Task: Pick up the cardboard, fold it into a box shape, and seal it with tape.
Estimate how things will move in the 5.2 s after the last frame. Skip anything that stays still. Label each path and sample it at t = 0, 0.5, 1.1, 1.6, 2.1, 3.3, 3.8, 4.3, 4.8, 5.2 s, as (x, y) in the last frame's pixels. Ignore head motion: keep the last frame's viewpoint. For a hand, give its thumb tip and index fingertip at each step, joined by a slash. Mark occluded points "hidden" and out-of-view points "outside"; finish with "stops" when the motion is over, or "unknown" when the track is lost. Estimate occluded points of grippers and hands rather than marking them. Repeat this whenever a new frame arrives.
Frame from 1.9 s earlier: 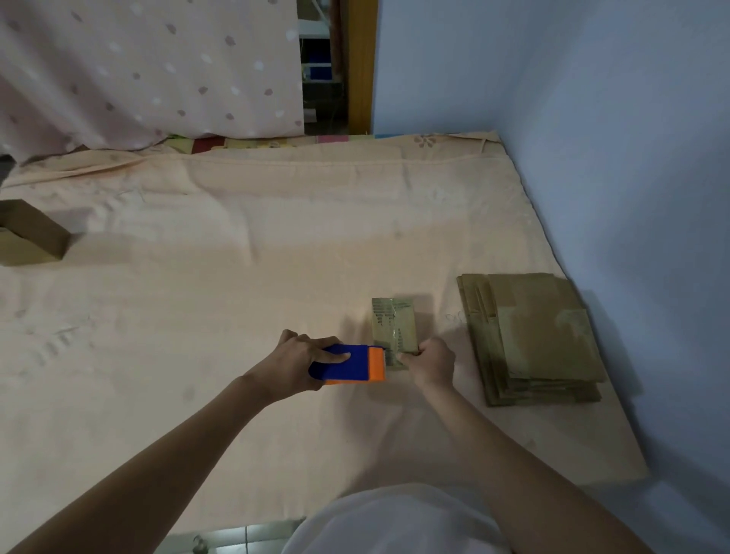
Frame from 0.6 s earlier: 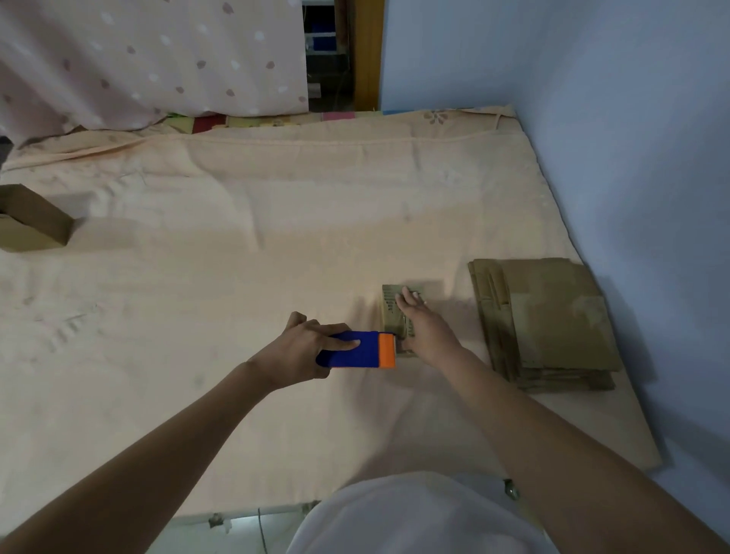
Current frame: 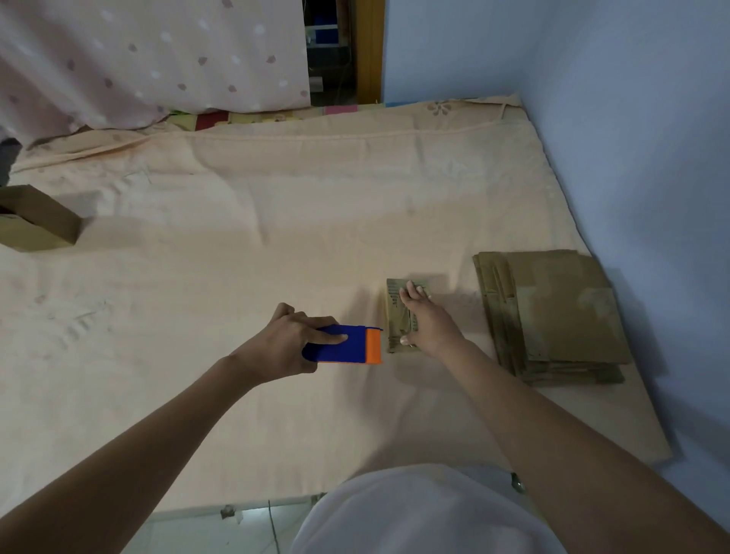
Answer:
blue and orange tape dispenser: (343, 345) (333, 344) (341, 350) (308, 332) (318, 357) stops
left hand: (312, 360)/(341, 338) (296, 364)/(331, 341) (332, 334)/(337, 333) (314, 364)/(326, 339) (366, 352)/(371, 340) (356, 333)/(364, 339) (377, 333)/(385, 346) (389, 337)/(393, 340) (377, 347)/(391, 325) (384, 352)/(391, 329)
right hand: (403, 338)/(406, 284) (401, 338)/(406, 284) (401, 339)/(404, 285) (400, 338)/(405, 284) (400, 337)/(405, 284) (400, 336)/(406, 284) (408, 329)/(406, 282) (422, 309)/(416, 275) (442, 346)/(427, 311) (435, 350)/(426, 309)

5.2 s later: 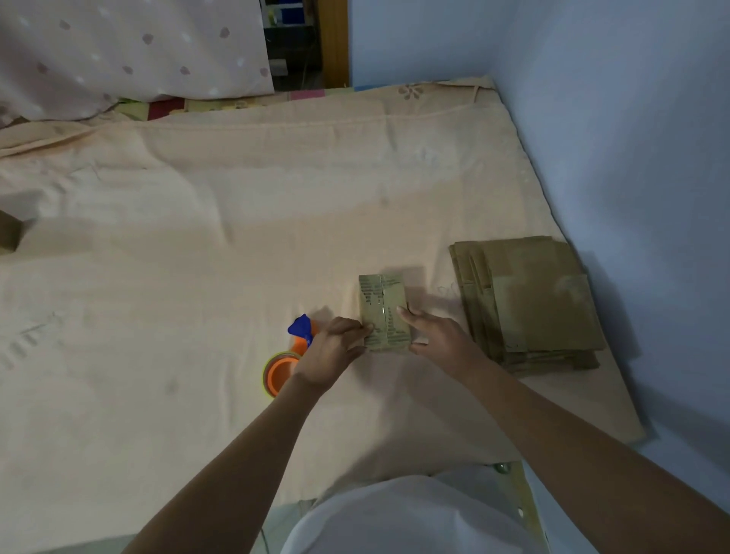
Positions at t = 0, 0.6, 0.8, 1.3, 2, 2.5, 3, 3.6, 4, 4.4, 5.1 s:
small taped cardboard box: (384, 312) (384, 312) (383, 312) (383, 312) (383, 311) (383, 312) (383, 312) (385, 309) (398, 278) (395, 344) (394, 338)
left hand: (360, 352)/(366, 327) (365, 349)/(367, 324) (377, 341)/(369, 326) (368, 347)/(368, 325) (364, 351)/(365, 336) (351, 355)/(364, 332) (355, 346)/(366, 328) (364, 290)/(382, 303) (348, 277)/(364, 282) (361, 332)/(367, 346) (389, 343)/(363, 338)
right hand: (412, 347)/(402, 305) (420, 342)/(401, 305) (397, 334)/(400, 306) (404, 342)/(400, 301) (411, 334)/(402, 301) (407, 340)/(398, 300) (400, 331)/(393, 312) (410, 289)/(395, 299) (445, 267)/(421, 283) (421, 317)/(411, 338) (387, 373)/(399, 348)

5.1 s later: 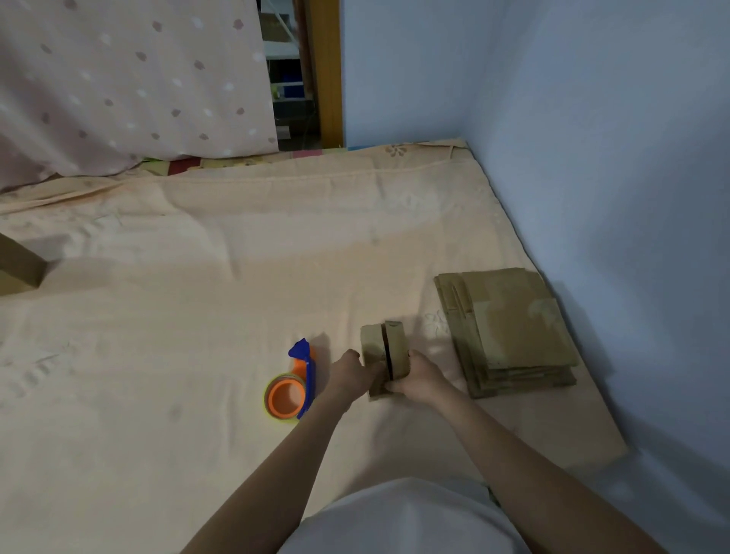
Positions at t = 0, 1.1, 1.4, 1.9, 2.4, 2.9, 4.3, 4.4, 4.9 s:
small taped cardboard box: (386, 356) (386, 361) (387, 354) (388, 360) (394, 367) (394, 348) (66, 506) (17, 516) outside
left hand: (381, 360)/(358, 359) (342, 366)/(349, 372) (368, 359)/(353, 366) (362, 348)/(356, 350) (359, 351)/(357, 350) (355, 328)/(363, 340) outside outside outside
right hand: (380, 388)/(390, 366) (406, 338)/(406, 349) (396, 366)/(432, 332) (406, 363)/(408, 362) (425, 353)/(418, 357) (427, 320)/(421, 331) (85, 453)/(94, 480) (37, 464)/(45, 494) outside

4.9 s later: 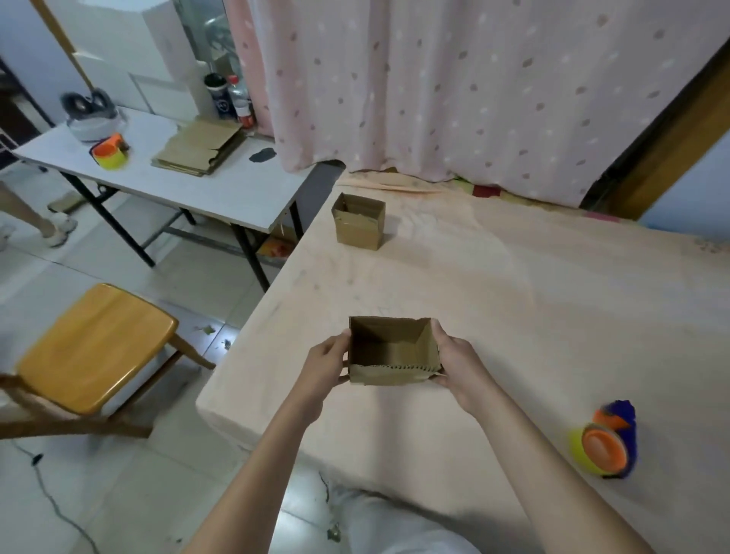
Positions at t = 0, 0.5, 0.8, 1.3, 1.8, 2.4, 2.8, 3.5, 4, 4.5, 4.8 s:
small taped cardboard box: (394, 350) (354, 290) (350, 269) (350, 251) (359, 254) (357, 248) stops
left hand: (350, 328)/(363, 338) (317, 249)/(325, 261) (315, 228)/(321, 241) (319, 214)/(325, 222) (330, 216)/(336, 227) (342, 215)/(346, 211) (402, 251)/(404, 249) (631, 364)/(616, 348) outside outside outside
right hand: (432, 320)/(414, 338) (383, 252)/(373, 268) (376, 232)/(369, 248) (370, 214)/(370, 232) (377, 220)/(371, 232) (371, 214)/(386, 218) (415, 257)/(436, 263) (665, 378)/(672, 393) outside outside outside

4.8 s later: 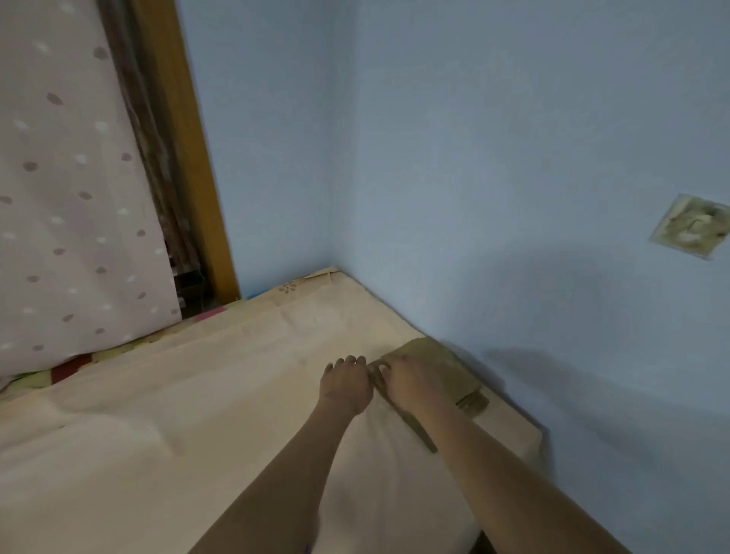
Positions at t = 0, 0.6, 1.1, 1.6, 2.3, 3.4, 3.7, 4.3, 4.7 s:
foldable cardboard box: (444, 375) (444, 375) (444, 375) (437, 372) (431, 355) (372, 392) (366, 427) (362, 429) (360, 443)
left hand: (367, 368)/(359, 366) (416, 335)/(404, 339) (405, 355)/(394, 358) (410, 379)/(409, 385) (410, 365)/(406, 365) (321, 426)/(289, 408) (317, 429)/(319, 418) (324, 465)/(324, 460) (311, 461)/(317, 455)
right hand: (387, 365)/(387, 372) (432, 331)/(433, 341) (439, 333)/(440, 339) (449, 352)/(453, 358) (443, 338)/(445, 342) (372, 376)/(378, 376) (359, 410)/(364, 406) (396, 414)/(398, 397) (397, 428)/(389, 420)

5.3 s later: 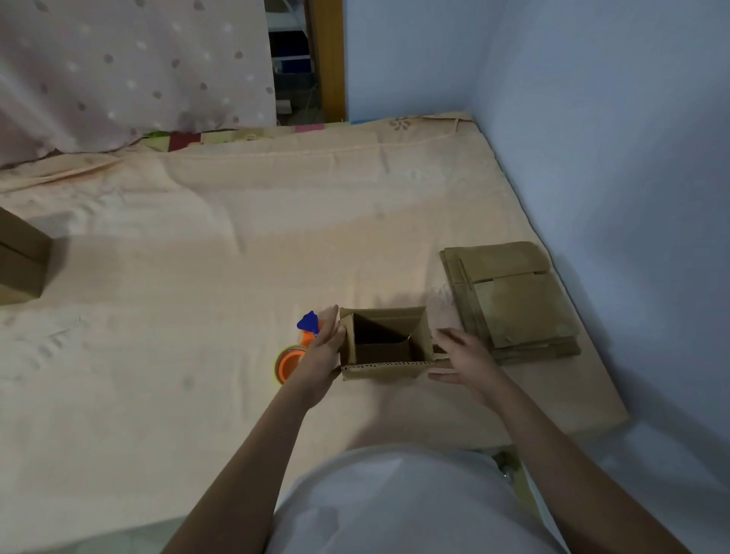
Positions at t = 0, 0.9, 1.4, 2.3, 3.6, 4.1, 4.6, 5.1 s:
foldable cardboard box: (386, 343) (387, 342) (385, 349) (384, 346) (390, 308) (394, 337) stops
left hand: (344, 322)/(336, 306) (347, 334)/(346, 331) (357, 329)/(346, 325) (361, 332)/(357, 327) (369, 327)/(337, 295) (376, 378)/(357, 318) (357, 365)/(360, 320) (356, 360)/(354, 331)
right hand: (432, 333)/(428, 335) (419, 330)/(419, 300) (424, 337)/(405, 331) (404, 336)/(407, 328) (414, 330)/(415, 316) (409, 373)/(409, 347) (412, 363)/(415, 338) (403, 360)/(411, 342)

